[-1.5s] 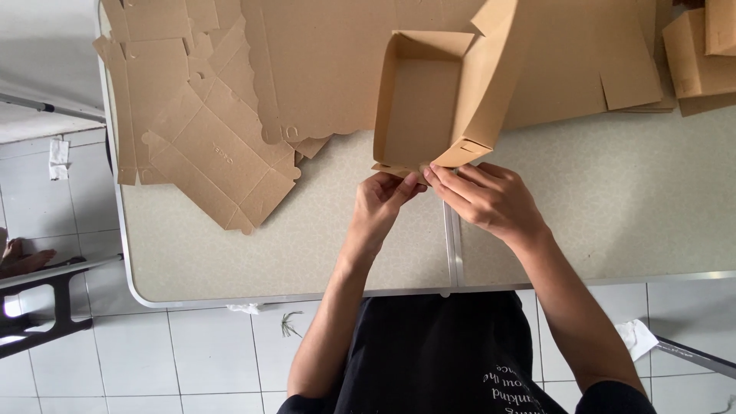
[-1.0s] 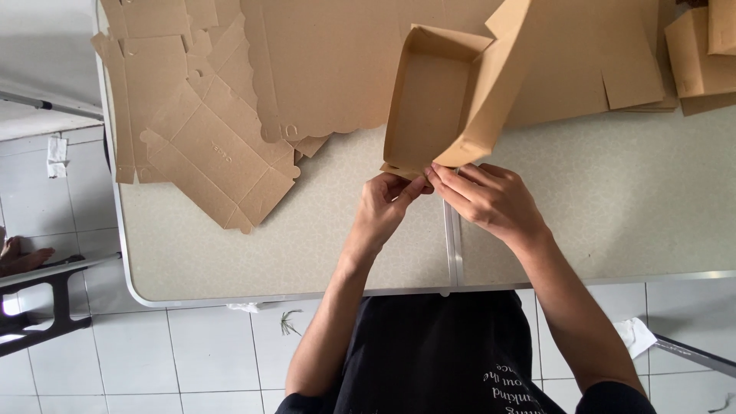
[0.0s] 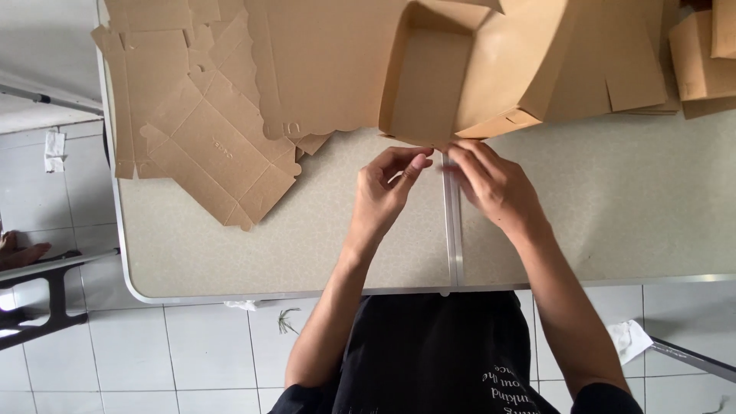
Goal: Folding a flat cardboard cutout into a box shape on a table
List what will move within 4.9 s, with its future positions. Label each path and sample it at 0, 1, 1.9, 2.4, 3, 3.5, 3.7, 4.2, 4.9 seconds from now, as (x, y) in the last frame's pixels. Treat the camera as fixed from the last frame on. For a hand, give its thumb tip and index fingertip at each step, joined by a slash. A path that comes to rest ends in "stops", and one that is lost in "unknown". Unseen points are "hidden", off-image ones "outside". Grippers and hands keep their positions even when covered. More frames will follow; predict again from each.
brown cardboard clamshell box: (466, 78) (456, 92) (457, 93) (446, 90) (449, 89) (447, 88) (441, 81) (413, 87) (410, 99)
left hand: (427, 158)/(427, 153) (438, 154)/(436, 162) (444, 170)/(438, 165) (431, 174)/(431, 176) (438, 160)/(426, 166) (443, 163)/(430, 165) (448, 166)/(444, 160) (439, 159)/(443, 156) (462, 144)/(471, 131)
right hand: (450, 168)/(442, 153) (468, 132)/(463, 142) (461, 151)/(457, 145) (451, 157)/(454, 158) (453, 156)/(463, 161) (465, 157)/(453, 167) (465, 143)/(464, 142) (447, 158)/(475, 121) (464, 158)/(473, 143)

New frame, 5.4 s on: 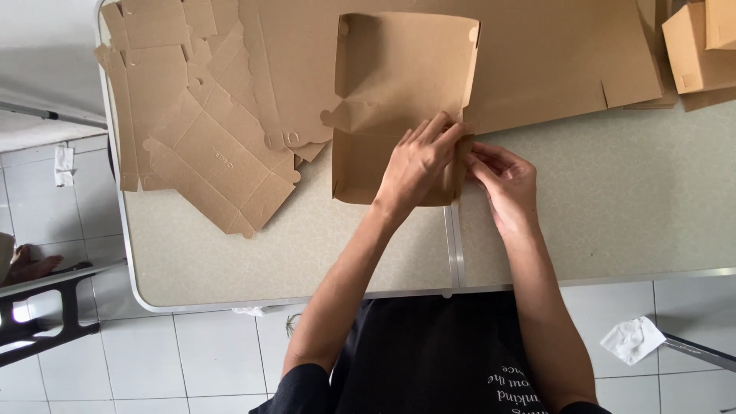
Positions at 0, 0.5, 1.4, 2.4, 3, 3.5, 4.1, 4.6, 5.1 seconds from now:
brown cardboard clamshell box: (403, 109) (395, 109) (396, 131) (401, 131) (398, 135) (399, 135) (397, 137) (392, 145) (399, 135)
left hand: (451, 141)/(468, 136) (451, 145)/(467, 139) (448, 161)/(452, 168) (453, 158)/(450, 162) (446, 164)/(451, 165) (443, 162)/(449, 169) (468, 166)/(469, 153) (441, 162)/(456, 161) (459, 173)/(457, 162)

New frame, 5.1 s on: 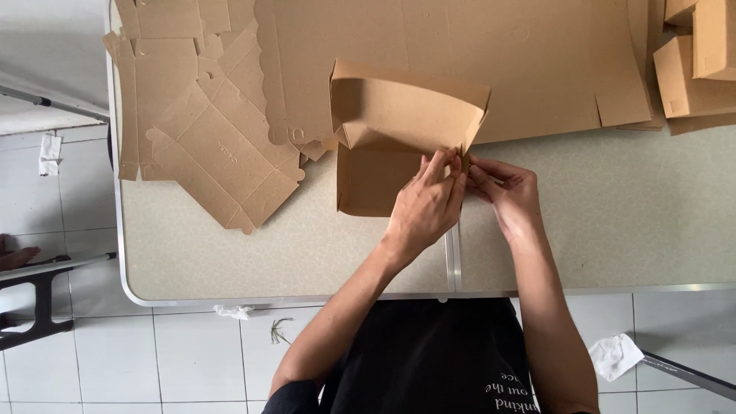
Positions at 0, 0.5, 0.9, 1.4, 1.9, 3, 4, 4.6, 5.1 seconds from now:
brown cardboard clamshell box: (405, 140) (391, 141) (381, 148) (384, 144) (380, 145) (378, 141) (368, 143) (369, 158) (376, 167)
left hand: (463, 179)/(460, 169) (448, 184)/(446, 173) (432, 195)/(436, 186) (434, 193)/(438, 194) (440, 185)/(443, 181) (436, 192)/(444, 185) (429, 182)/(431, 171) (420, 182)/(432, 168) (317, 158)/(295, 149)
right hand: (468, 169)/(470, 158) (448, 179)/(455, 160) (448, 175)/(448, 161) (450, 173)/(443, 168) (442, 183)/(445, 177) (436, 182)/(439, 178) (424, 181)/(425, 172) (437, 176)/(443, 163) (435, 160)/(445, 150)

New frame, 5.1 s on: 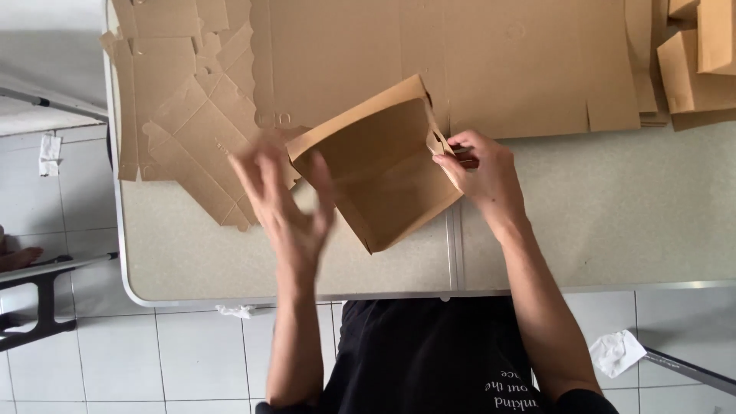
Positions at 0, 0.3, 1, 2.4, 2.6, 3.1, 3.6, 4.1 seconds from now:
brown cardboard clamshell box: (377, 164) (398, 178) (383, 202) (396, 249) (397, 234) (396, 233) (400, 230) (398, 223)
left hand: (319, 157)/(296, 148) (348, 154)/(348, 147) (349, 121)/(359, 129) (397, 192)/(405, 178) (387, 171)/(398, 156) (386, 175)/(393, 166) (397, 164)/(389, 155) (387, 158)/(389, 149)
right hand: (437, 158)/(448, 147) (437, 142)/(445, 142) (414, 153)/(413, 145) (402, 177)/(392, 182) (405, 160)/(416, 167) (408, 169)/(410, 175) (415, 147)/(411, 156) (409, 153)/(397, 146)

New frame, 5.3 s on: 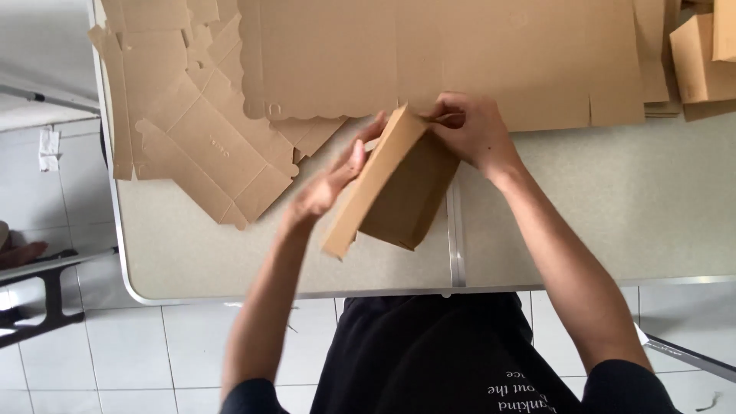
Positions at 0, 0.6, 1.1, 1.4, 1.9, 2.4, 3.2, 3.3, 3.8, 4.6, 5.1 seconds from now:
brown cardboard clamshell box: (393, 182) (417, 172) (420, 185) (411, 181) (408, 200) (412, 209) (388, 176) (385, 176) (376, 178) (376, 187) (376, 173)
left hand: (359, 143)/(380, 114) (375, 146)/(379, 115) (373, 155)/(392, 122) (365, 156)/(391, 127) (362, 157)/(384, 129) (357, 154)/(379, 124) (354, 185)/(323, 123) (336, 180)/(310, 124) (339, 181)/(323, 141) (359, 186)/(333, 154) (340, 174)/(316, 130)
right hand: (426, 128)/(426, 121) (404, 135)/(414, 121) (404, 138)/(406, 125) (411, 128)/(404, 123) (401, 148)/(393, 131) (407, 136)/(408, 141) (397, 131)/(391, 107) (427, 120)/(409, 95) (407, 166)/(412, 107) (363, 167)/(353, 121) (414, 201)/(414, 120)

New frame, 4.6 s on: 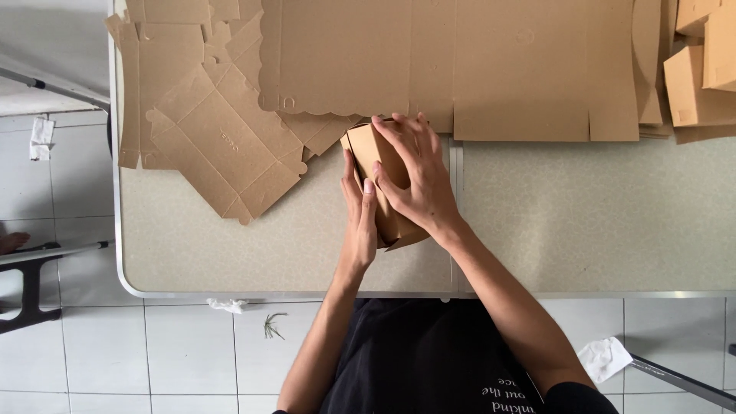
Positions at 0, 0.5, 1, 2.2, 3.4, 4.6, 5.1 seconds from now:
brown cardboard clamshell box: (389, 184) (390, 169) (399, 186) (436, 204) (442, 198) (435, 211) (427, 217)
left hand: (374, 180)/(348, 150) (356, 167)/(335, 123) (345, 228)/(327, 158) (456, 254)/(423, 226) (430, 242)/(439, 198) (438, 256)/(433, 189) (433, 243)/(433, 221)
right hand: (376, 164)/(371, 118) (427, 198)/(430, 121) (421, 220)/(447, 153) (440, 250)/(518, 148) (446, 258)/(541, 145) (442, 275)/(496, 219) (434, 264)/(480, 213)

